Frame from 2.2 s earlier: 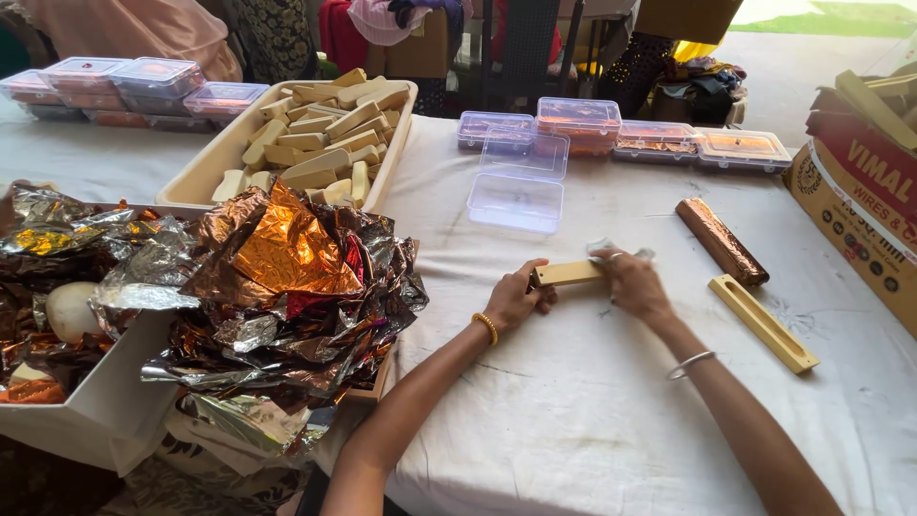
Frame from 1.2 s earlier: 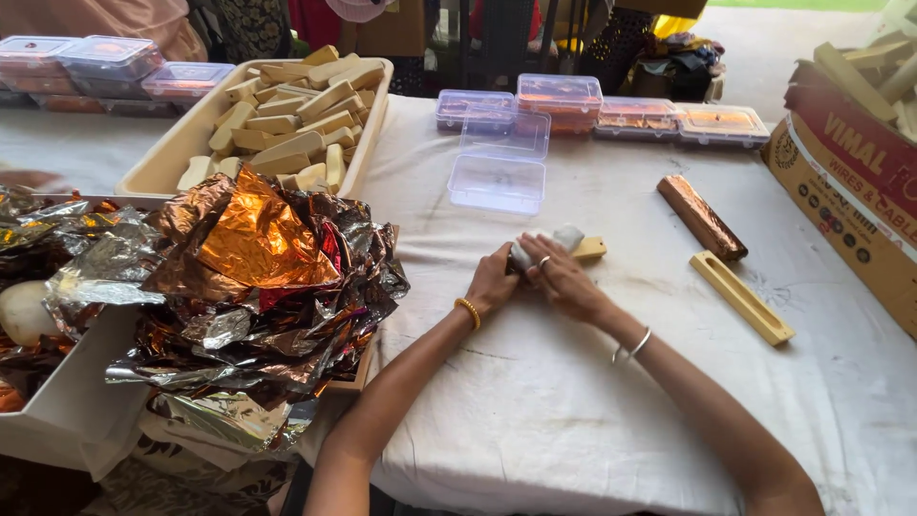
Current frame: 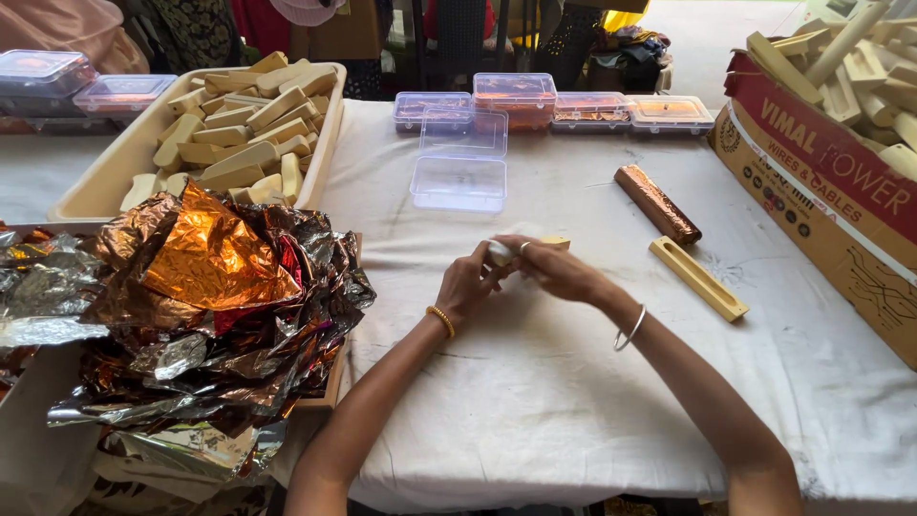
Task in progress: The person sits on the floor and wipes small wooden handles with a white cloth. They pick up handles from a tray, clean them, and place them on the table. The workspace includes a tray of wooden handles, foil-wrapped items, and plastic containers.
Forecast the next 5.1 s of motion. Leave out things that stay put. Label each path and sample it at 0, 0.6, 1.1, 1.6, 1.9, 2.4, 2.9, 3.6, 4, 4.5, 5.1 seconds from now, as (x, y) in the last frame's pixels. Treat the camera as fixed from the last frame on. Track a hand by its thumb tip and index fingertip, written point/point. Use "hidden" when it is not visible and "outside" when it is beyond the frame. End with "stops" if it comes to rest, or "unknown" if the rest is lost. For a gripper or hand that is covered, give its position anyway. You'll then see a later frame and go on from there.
grooved wooden handle: (530, 249) (517, 246) (514, 257) (538, 258) (508, 254) (521, 238) (535, 250) (533, 253) (504, 246) (513, 257) (511, 293)
white cloth: (506, 254) (552, 262) (529, 265) (502, 253) (540, 259) (563, 237) (554, 246) (550, 244) (551, 283) (547, 192) (526, 304)
left hand: (511, 268)/(498, 257) (500, 248)/(488, 228) (500, 250)/(494, 258) (509, 264)/(495, 257) (494, 246)/(488, 251) (496, 247)/(486, 242) (527, 275)/(512, 263) (521, 268)/(507, 259) (511, 251)/(497, 239) (523, 266)/(522, 251) (534, 312)/(528, 297)
right hand: (517, 264)/(493, 237) (544, 249)/(535, 234) (532, 266)/(518, 250) (493, 296)/(493, 237) (539, 263)/(533, 240) (562, 222)/(556, 225) (574, 218)/(559, 233) (570, 217)/(560, 238) (548, 239)/(530, 258) (554, 233)/(554, 204) (522, 301)/(533, 301)

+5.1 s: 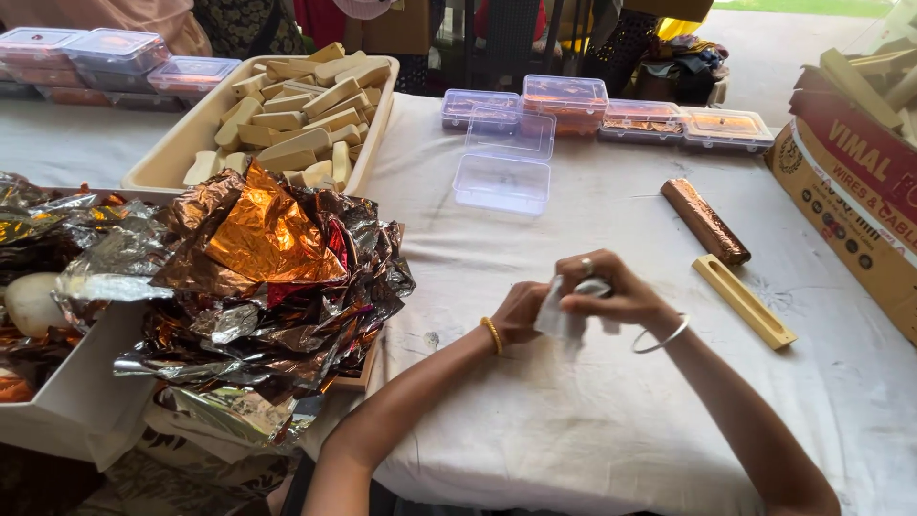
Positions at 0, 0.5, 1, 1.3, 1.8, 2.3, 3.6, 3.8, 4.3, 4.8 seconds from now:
grooved wooden handle: (552, 298) (550, 300) (560, 305) (566, 308) (564, 290) (568, 280) (543, 266) (545, 271) (550, 268) (556, 267)
white cloth: (570, 310) (578, 310) (569, 316) (620, 323) (595, 268) (541, 279) (581, 269) (545, 280) (598, 269) (535, 275)
left hand: (571, 320)/(565, 305) (568, 317)/(566, 317) (565, 319)/(552, 328) (582, 333)/(563, 330) (587, 307)/(575, 304) (535, 286)/(533, 278) (536, 287)/(529, 246) (533, 292)/(520, 232) (538, 294)/(532, 248) (527, 291)/(529, 246)
right hand: (567, 306)/(576, 307) (556, 281)/(572, 298) (540, 293)/(565, 305) (578, 300)/(587, 311) (571, 230)/(586, 241) (523, 291)/(526, 249) (577, 262)/(556, 246) (544, 274)/(531, 263) (589, 257)/(580, 251) (544, 272)/(531, 264)

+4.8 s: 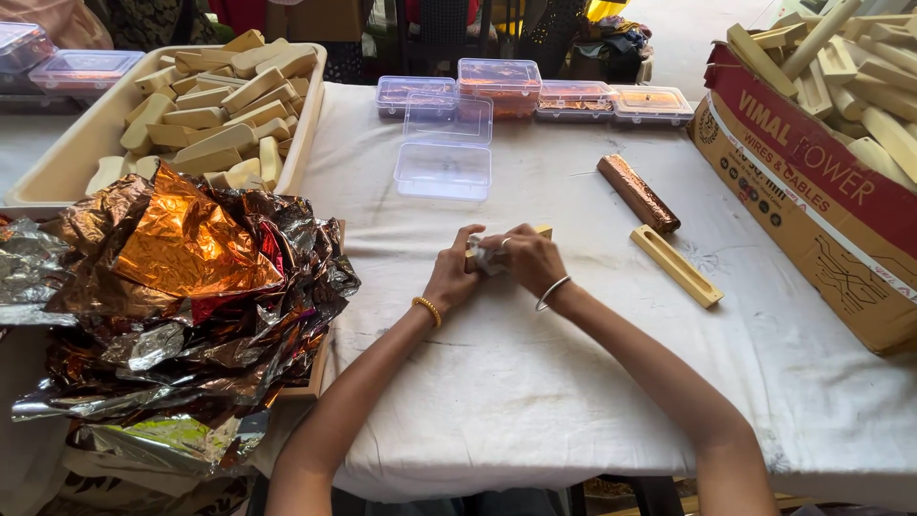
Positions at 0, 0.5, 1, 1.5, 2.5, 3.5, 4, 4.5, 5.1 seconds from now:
white cloth: (487, 255) (513, 247) (545, 240) (491, 249) (531, 235) (497, 256) (545, 238) (501, 251) (533, 243)
left hand: (480, 272)/(479, 226) (492, 272)/(484, 228) (491, 269)/(490, 239) (480, 267)/(487, 230) (493, 270)/(495, 235) (495, 272)/(491, 241) (494, 264)/(489, 240) (495, 267)/(486, 234) (494, 262)/(485, 231)
right hand: (495, 252)/(482, 244) (516, 238)/(510, 233) (540, 232)/(531, 225) (501, 256)/(495, 249) (526, 238)/(531, 237) (494, 262)/(487, 254) (545, 231)/(536, 227) (495, 257)/(505, 230) (532, 229)/(532, 215)

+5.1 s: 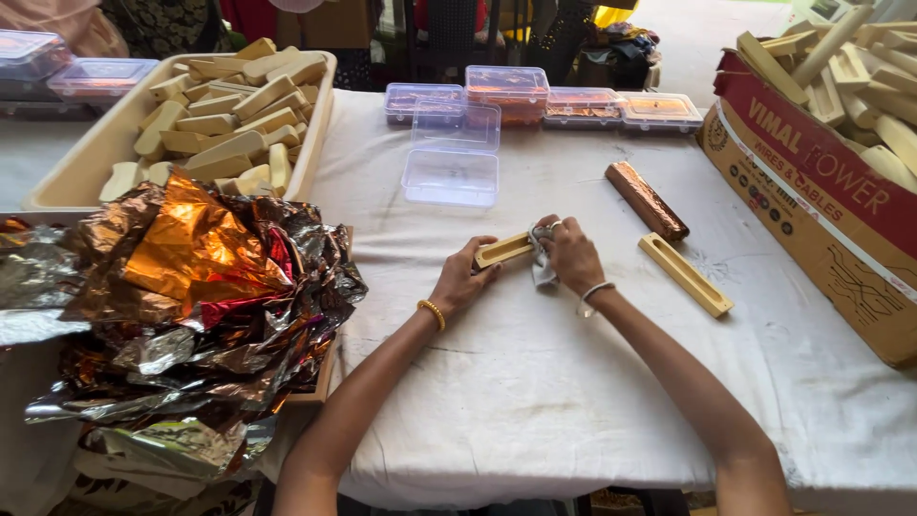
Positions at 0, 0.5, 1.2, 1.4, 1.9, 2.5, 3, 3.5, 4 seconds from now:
grooved wooden handle: (510, 248) (496, 257) (531, 257) (504, 256) (518, 251) (514, 245) (522, 247) (514, 244) (541, 253)
white cloth: (542, 254) (523, 256) (491, 254) (516, 252) (555, 250) (550, 247) (499, 251) (540, 240) (560, 246)
left hand: (502, 272)/(494, 242) (498, 247)/(496, 235) (495, 245)/(494, 267) (506, 255)/(501, 263) (496, 245)/(496, 255) (506, 266)/(494, 238) (498, 266)/(502, 241) (505, 258)/(496, 239) (527, 286)/(534, 254)
right hand: (541, 240)/(541, 226) (520, 268)/(513, 240) (515, 283)/(496, 235) (528, 261)/(515, 233) (564, 246)/(557, 233) (555, 240)/(544, 224) (520, 257)/(499, 237) (546, 251)/(535, 218) (566, 229)/(554, 223)

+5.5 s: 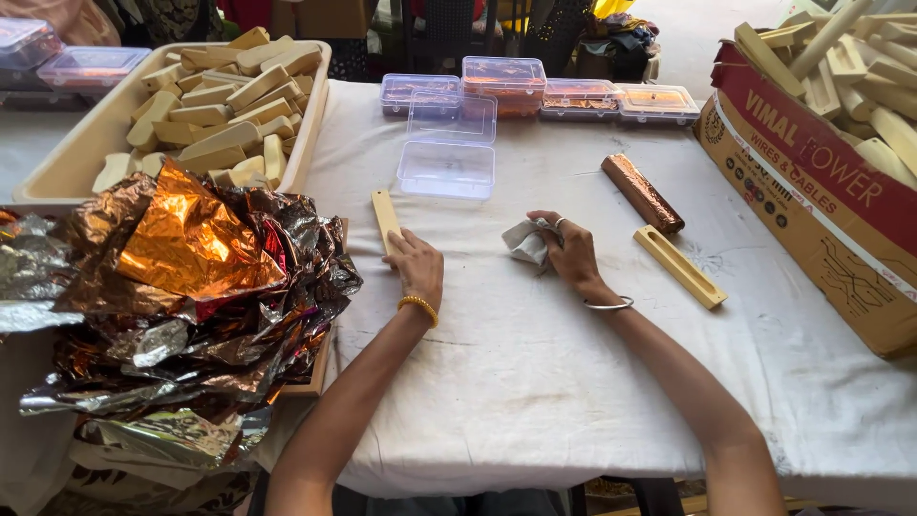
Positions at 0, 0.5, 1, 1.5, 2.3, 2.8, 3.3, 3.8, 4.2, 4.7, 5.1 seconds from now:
grooved wooden handle: (679, 267) (679, 267) (586, 273) (497, 291) (501, 256) (506, 245) stops
white cloth: (527, 241) (703, 228) (609, 266) (524, 260) (537, 226) (542, 221) (532, 228) (505, 238) (532, 230) stops
left hand: (416, 261)/(411, 234) (412, 265)/(411, 237) (518, 271)/(500, 221) (515, 288)/(503, 271) (493, 272)/(478, 256) (490, 269)/(477, 247) (489, 267)/(477, 246) (488, 273)/(480, 249) (486, 270)/(479, 243) stops
right hand: (540, 226)/(533, 208) (678, 201)/(714, 194) (598, 285)/(590, 254) (523, 260)/(507, 232) (510, 251)/(528, 237) (530, 241)/(539, 226) (509, 259)/(516, 239) (495, 281)/(492, 256) (517, 234)/(531, 229) (516, 240)/(535, 226) (510, 246)/(525, 233)

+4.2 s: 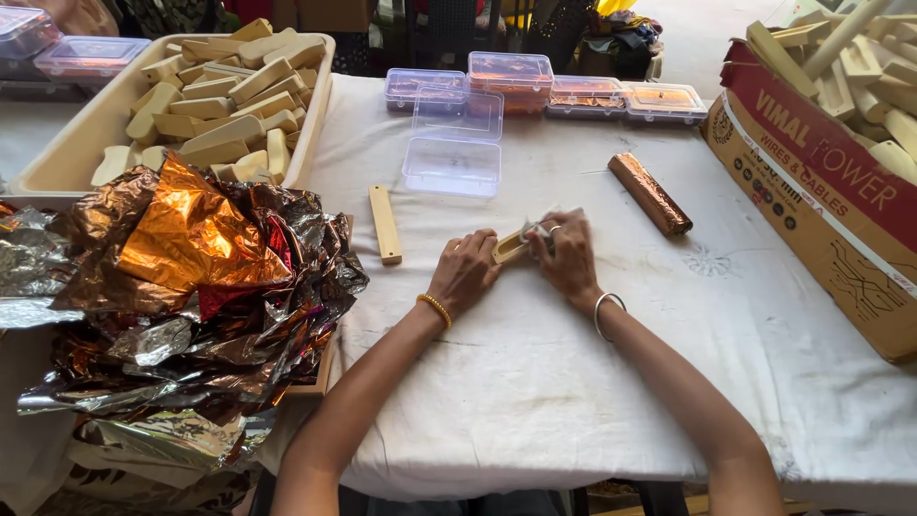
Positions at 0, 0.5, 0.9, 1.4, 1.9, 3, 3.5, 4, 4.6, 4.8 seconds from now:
white cloth: (546, 229) (546, 225) (547, 228) (537, 237) (529, 242) (528, 246) (531, 238) (536, 232) (534, 231) (524, 237)
right hand: (530, 232)/(545, 227) (530, 239)/(549, 225) (523, 245)/(539, 232) (518, 260)/(526, 243) (520, 268)/(513, 250) (520, 267)/(510, 256) (531, 255)/(522, 238) (529, 251)/(534, 235) (525, 253)/(531, 230) (514, 266)/(508, 242)

